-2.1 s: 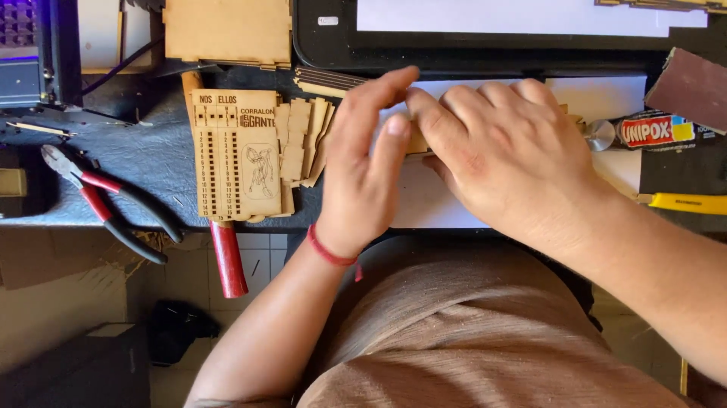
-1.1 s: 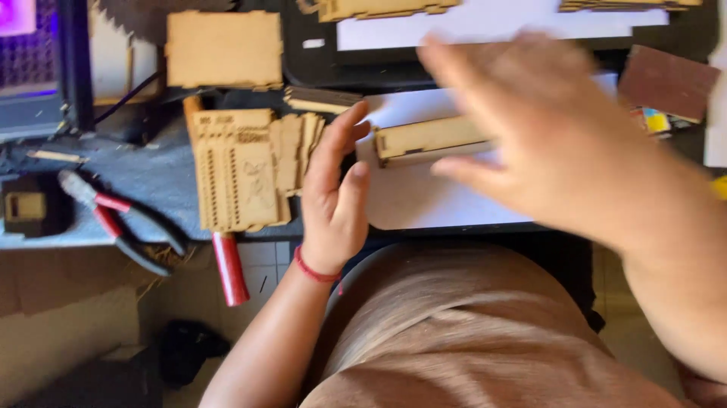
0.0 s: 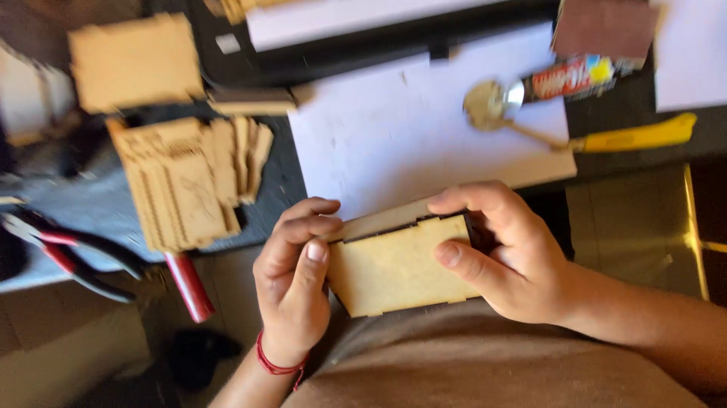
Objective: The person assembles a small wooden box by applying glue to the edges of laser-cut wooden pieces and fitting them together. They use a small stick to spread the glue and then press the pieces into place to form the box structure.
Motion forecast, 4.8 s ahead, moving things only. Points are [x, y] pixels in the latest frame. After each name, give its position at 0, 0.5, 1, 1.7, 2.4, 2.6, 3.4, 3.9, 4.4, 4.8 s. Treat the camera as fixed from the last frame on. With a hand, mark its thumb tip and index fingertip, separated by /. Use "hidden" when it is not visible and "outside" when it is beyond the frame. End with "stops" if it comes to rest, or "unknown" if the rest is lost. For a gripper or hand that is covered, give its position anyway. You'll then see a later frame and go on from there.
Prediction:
laser-cut wooden box: [402, 261] [401, 290] [404, 341] [429, 364] [429, 350] [422, 327] [407, 237] [411, 263] [471, 404] outside
left hand: [316, 245]/[337, 227] [341, 284]/[351, 265] [329, 283]/[349, 271] [399, 368]/[410, 262] [424, 369]/[422, 269] [424, 359]/[404, 255] [346, 283]/[302, 205] [346, 318]/[324, 262] outside/[418, 374] outside/[425, 385]
right hand: [444, 247]/[436, 208] [445, 281]/[438, 237] [446, 317]/[399, 295] [436, 359]/[391, 330] [461, 356]/[412, 320] [466, 317]/[425, 269] [490, 251]/[500, 156] [495, 276]/[524, 157] [536, 348]/[515, 315] [531, 363]/[516, 339]

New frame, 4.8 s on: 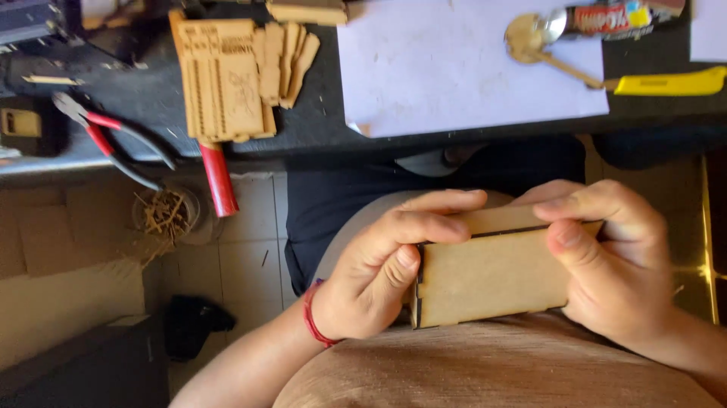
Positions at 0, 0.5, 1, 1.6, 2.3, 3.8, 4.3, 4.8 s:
laser-cut wooden box: [495, 269] [480, 272] [488, 289] [524, 235] [485, 238] [466, 233] [488, 248] [474, 253]
left hand: [407, 254]/[458, 219] [479, 396]/[385, 171] outside/[464, 292] [469, 313]/[445, 178] [464, 298]/[442, 177] [462, 267]/[463, 231] [432, 265]/[426, 219] [434, 242]/[435, 225]
right hand: [561, 229]/[545, 217] [529, 175]/[508, 186] [531, 183]/[508, 194] [573, 189]/[567, 177] [459, 320]/[433, 175] [462, 264]/[433, 226] [530, 310]/[525, 209] [502, 258]/[496, 215]

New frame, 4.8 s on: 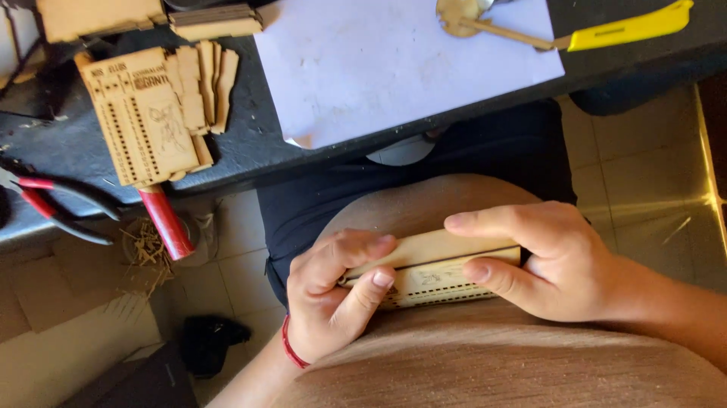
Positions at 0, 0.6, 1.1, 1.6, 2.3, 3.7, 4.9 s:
laser-cut wooden box: [434, 270] [431, 258] [430, 248] [397, 251] [467, 192] [444, 311] [412, 131]
left hand: [386, 268]/[387, 247] [401, 305]/[383, 210] [427, 343]/[365, 184] [444, 352]/[359, 155] [482, 318]/[388, 91] [351, 307]/[387, 258] [330, 220]/[316, 153]
right hand: [467, 267]/[454, 220] [497, 229]/[469, 197] [462, 197]/[439, 168] [446, 284]/[398, 196] [483, 165]/[422, 119] [517, 262]/[481, 231] [437, 153]/[548, 5]

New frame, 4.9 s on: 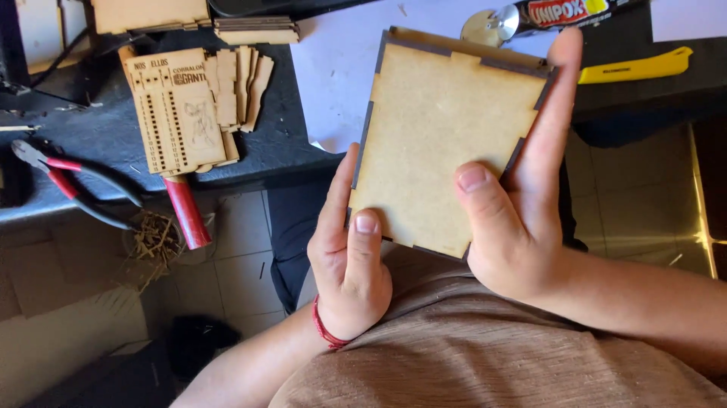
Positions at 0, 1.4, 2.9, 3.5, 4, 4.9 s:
laser-cut wooden box: [445, 142] [441, 148] [470, 145] outside outside outside
left hand: [362, 218]/[349, 157] [447, 238]/[442, 205] [382, 161]/[359, 156] [627, 46]/[635, 18] outside outside
right hand: [471, 161]/[574, 43] [488, 190]/[451, 84] [683, 117]/[580, 47] outside outside [688, 196]/[679, 180]

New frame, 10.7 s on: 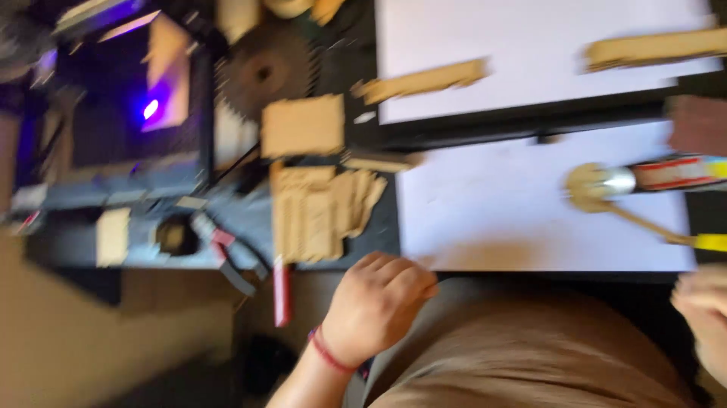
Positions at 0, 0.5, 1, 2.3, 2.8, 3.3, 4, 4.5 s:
notched wooden side strip: [659, 49] [659, 49] [659, 49] [650, 33] [663, 9] [654, 21] [673, 28] [677, 29]
left hand: [429, 283]/[423, 286] [312, 248]/[303, 257] [288, 258]/[286, 270] [312, 262]/[310, 256] [321, 271]/[319, 259] [332, 275]/[329, 258] [321, 287]/[319, 277] [317, 291]/[315, 279]

